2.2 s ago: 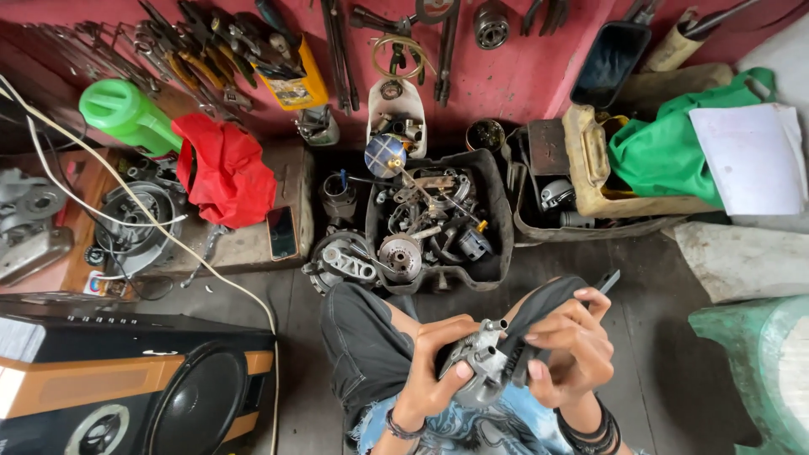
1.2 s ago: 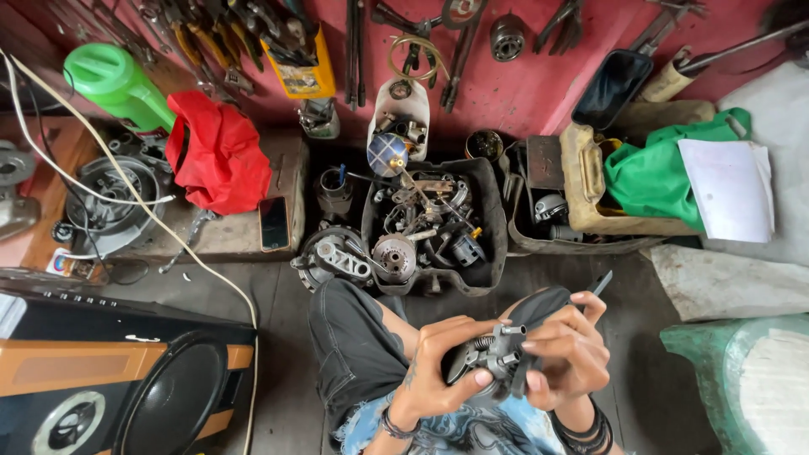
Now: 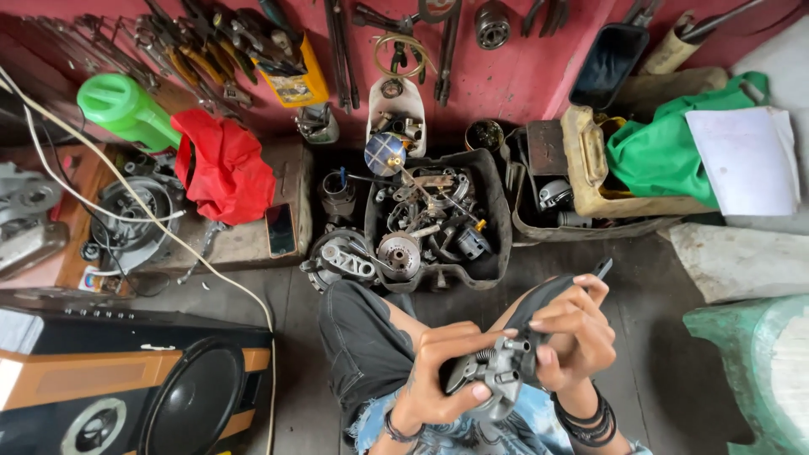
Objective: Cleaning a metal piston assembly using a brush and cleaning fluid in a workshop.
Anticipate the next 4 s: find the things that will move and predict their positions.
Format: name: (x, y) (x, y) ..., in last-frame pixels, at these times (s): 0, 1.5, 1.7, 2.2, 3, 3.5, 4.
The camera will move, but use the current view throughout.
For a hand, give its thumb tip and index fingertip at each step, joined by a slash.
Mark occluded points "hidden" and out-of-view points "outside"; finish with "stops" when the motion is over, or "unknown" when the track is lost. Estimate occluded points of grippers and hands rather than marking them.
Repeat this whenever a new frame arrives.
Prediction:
grey metal piston assembly: (489, 374) (468, 347) (460, 338) (452, 332) (457, 332) (450, 320) (439, 313)
black cleaning brush: (536, 344) (517, 350) (510, 344) (497, 352) (504, 313) (503, 321) (498, 310)
left hand: (489, 388)/(510, 336) (470, 351)/(477, 299) (450, 337)/(465, 292) (436, 329)/(447, 290) (434, 328)/(455, 288) (421, 311)/(437, 272) (413, 310)/(433, 266)
right hand: (536, 347)/(532, 331) (514, 354)/(512, 340) (511, 348)/(511, 338) (499, 357)/(497, 343) (508, 325)/(514, 308) (501, 337)/(518, 312) (500, 324)/(512, 302)

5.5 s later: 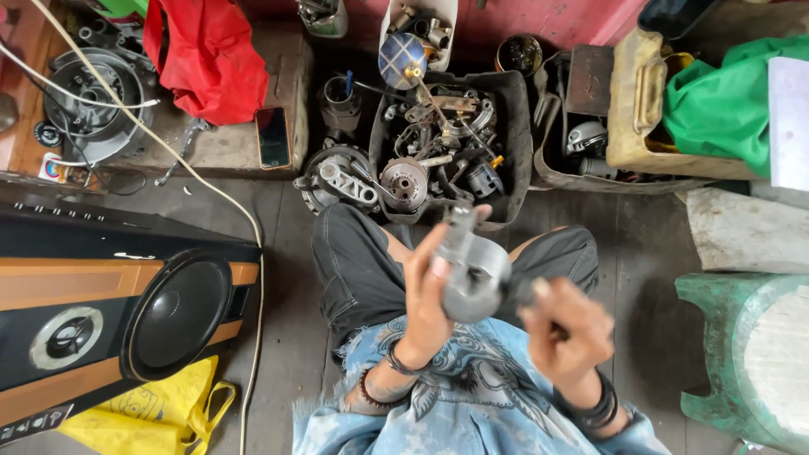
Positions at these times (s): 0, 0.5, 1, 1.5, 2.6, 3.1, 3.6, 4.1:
grey metal piston assembly: (471, 270) (453, 266) (442, 264) (458, 260) (475, 280) (514, 310) (510, 302) (494, 294)
black cleaning brush: (523, 294) (502, 311) (484, 318) (481, 327) (528, 313) (573, 296) (559, 294) (548, 302)
left hand: (446, 265)/(468, 215) (423, 259)/(457, 216) (401, 252)/(438, 224) (412, 225)/(454, 205) (456, 282)/(485, 234) (501, 321)/(521, 273) (522, 321)/(523, 257) (503, 312)/(502, 246)
right hand: (525, 300)/(535, 285) (508, 314)/(510, 301) (489, 321)/(491, 312) (488, 318)/(492, 311) (531, 308)/(531, 301) (570, 296)/(560, 296) (559, 296)/(570, 286) (552, 305)/(573, 302)

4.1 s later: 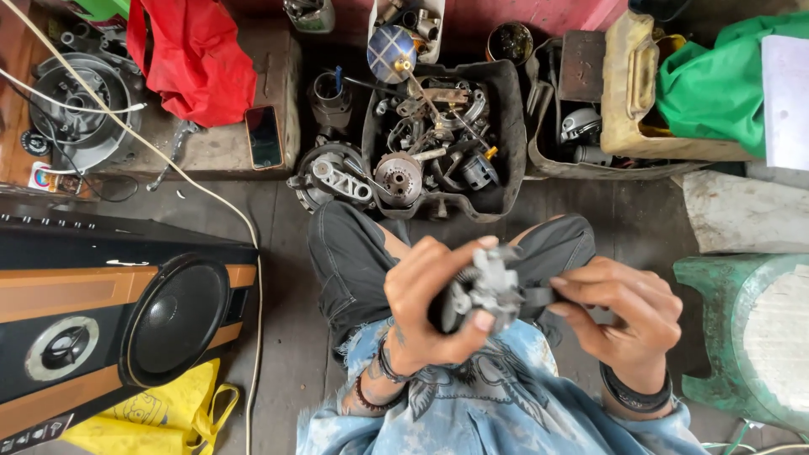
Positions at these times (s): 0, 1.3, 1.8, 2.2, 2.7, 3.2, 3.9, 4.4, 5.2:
grey metal piston assembly: (483, 291) (458, 242) (462, 270) (458, 279) (479, 277) (428, 249) (436, 273) (423, 268) (414, 276)
black cleaning brush: (540, 296) (479, 314) (527, 286) (528, 289) (526, 297) (550, 265) (483, 305) (471, 291) (462, 301)
left hand: (492, 308)/(489, 241) (423, 238)/(453, 216) (449, 289)/(457, 228) (502, 307)/(476, 240) (466, 298)/(483, 236) (390, 262)/(412, 214) (480, 301)/(432, 246) (458, 278)/(409, 258) (449, 296)/(393, 265)
right hand: (544, 298)/(565, 294) (491, 311)/(501, 301) (516, 297)/(542, 285) (519, 303)/(538, 292) (505, 302)/(532, 297) (536, 276)/(547, 272) (474, 313)/(492, 309) (472, 296)/(478, 298) (464, 314)/(474, 288)

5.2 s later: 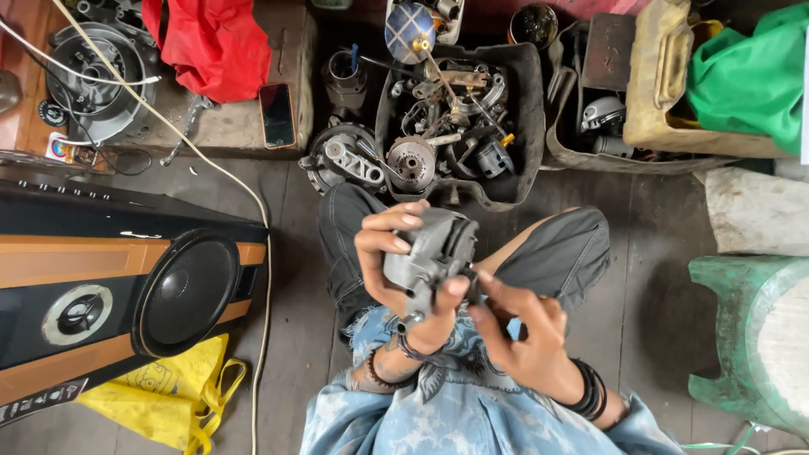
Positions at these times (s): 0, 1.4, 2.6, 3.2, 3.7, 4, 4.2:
grey metal piston assembly: (432, 258) (450, 263) (463, 265) (443, 257) (433, 252) (430, 224) (445, 209)
black cleaning brush: (477, 287) (497, 266) (498, 259) (471, 287) (475, 283) (557, 227) (613, 198)
left hand: (468, 280)/(411, 246) (483, 291)/(428, 247) (492, 281)/(440, 246) (472, 270)/(425, 241) (446, 259)/(410, 233) (383, 197)/(403, 177) (402, 194)/(425, 174)
right hand: (477, 300)/(490, 275) (496, 283)/(509, 259) (496, 277)/(508, 251) (476, 300)/(487, 281) (473, 299)/(484, 285) (548, 225)/(546, 232) (611, 213)/(633, 169)

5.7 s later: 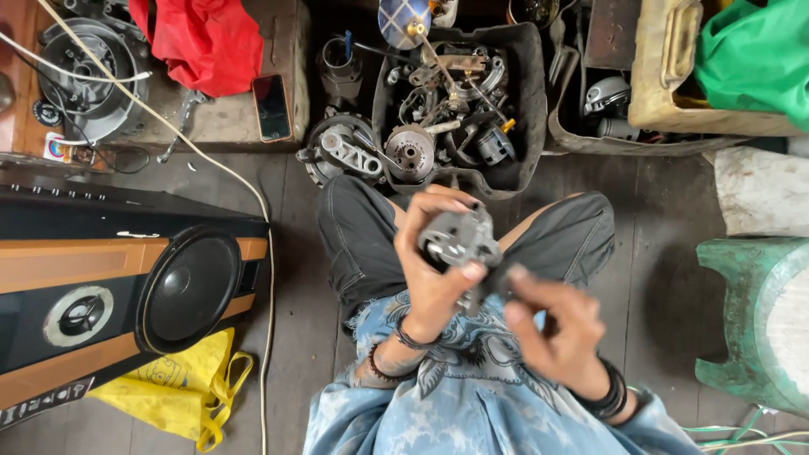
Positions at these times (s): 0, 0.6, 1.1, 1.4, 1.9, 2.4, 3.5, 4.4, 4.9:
grey metal piston assembly: (460, 248) (451, 245) (444, 246) (449, 245) (460, 255) (459, 248) (460, 236) (513, 226) (477, 218)
black cleaning brush: (502, 282) (510, 279) (573, 280) (510, 285) (528, 300) (502, 278) (485, 304) (506, 283) (514, 263)
left hand: (483, 265)/(463, 211) (474, 262)/(450, 208) (470, 262)/(444, 211) (475, 264)/(447, 211) (484, 273)/(457, 216) (487, 269)/(459, 215) (492, 252)/(450, 204) (530, 238)/(508, 195) (430, 187)/(462, 175)
right hand: (511, 301)/(522, 275) (526, 293)/(539, 269) (568, 301)/(591, 278) (506, 299)/(515, 278) (535, 316)/(550, 294) (509, 295)/(515, 270) (502, 323)/(494, 299) (516, 302)/(517, 275) (530, 274)/(520, 260)

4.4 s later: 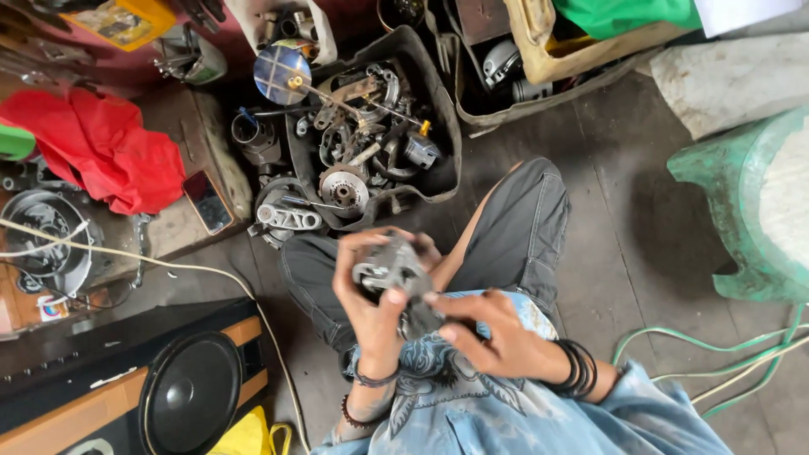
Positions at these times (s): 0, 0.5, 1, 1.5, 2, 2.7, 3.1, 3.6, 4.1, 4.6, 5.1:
grey metal piston assembly: (393, 277) (369, 275) (403, 283) (395, 300) (404, 300) (395, 311) (365, 307) (345, 315) (348, 317) (355, 313) (385, 310)
black cleaning brush: (427, 317) (429, 294) (446, 304) (441, 302) (456, 345) (476, 279) (422, 331) (408, 341) (408, 337) (412, 338) (433, 310)
left hand: (402, 288)/(387, 244) (306, 271)/(343, 239) (356, 278)/(404, 257) (344, 282)/(394, 270) (367, 297)/(403, 273) (349, 302)/(392, 281) (306, 309)/(350, 277) (280, 321)/(329, 284) (288, 319)/(333, 287) (296, 318)/(340, 287) (327, 310)/(371, 283)
right hand: (444, 331)/(434, 307) (447, 299)/(433, 289) (449, 306)/(459, 288) (450, 301)/(462, 286) (477, 329)/(488, 314) (476, 283)/(489, 271) (431, 334)/(449, 330) (417, 341)/(436, 338) (418, 337)/(435, 335) (424, 336)/(438, 334) (440, 313)/(455, 315)

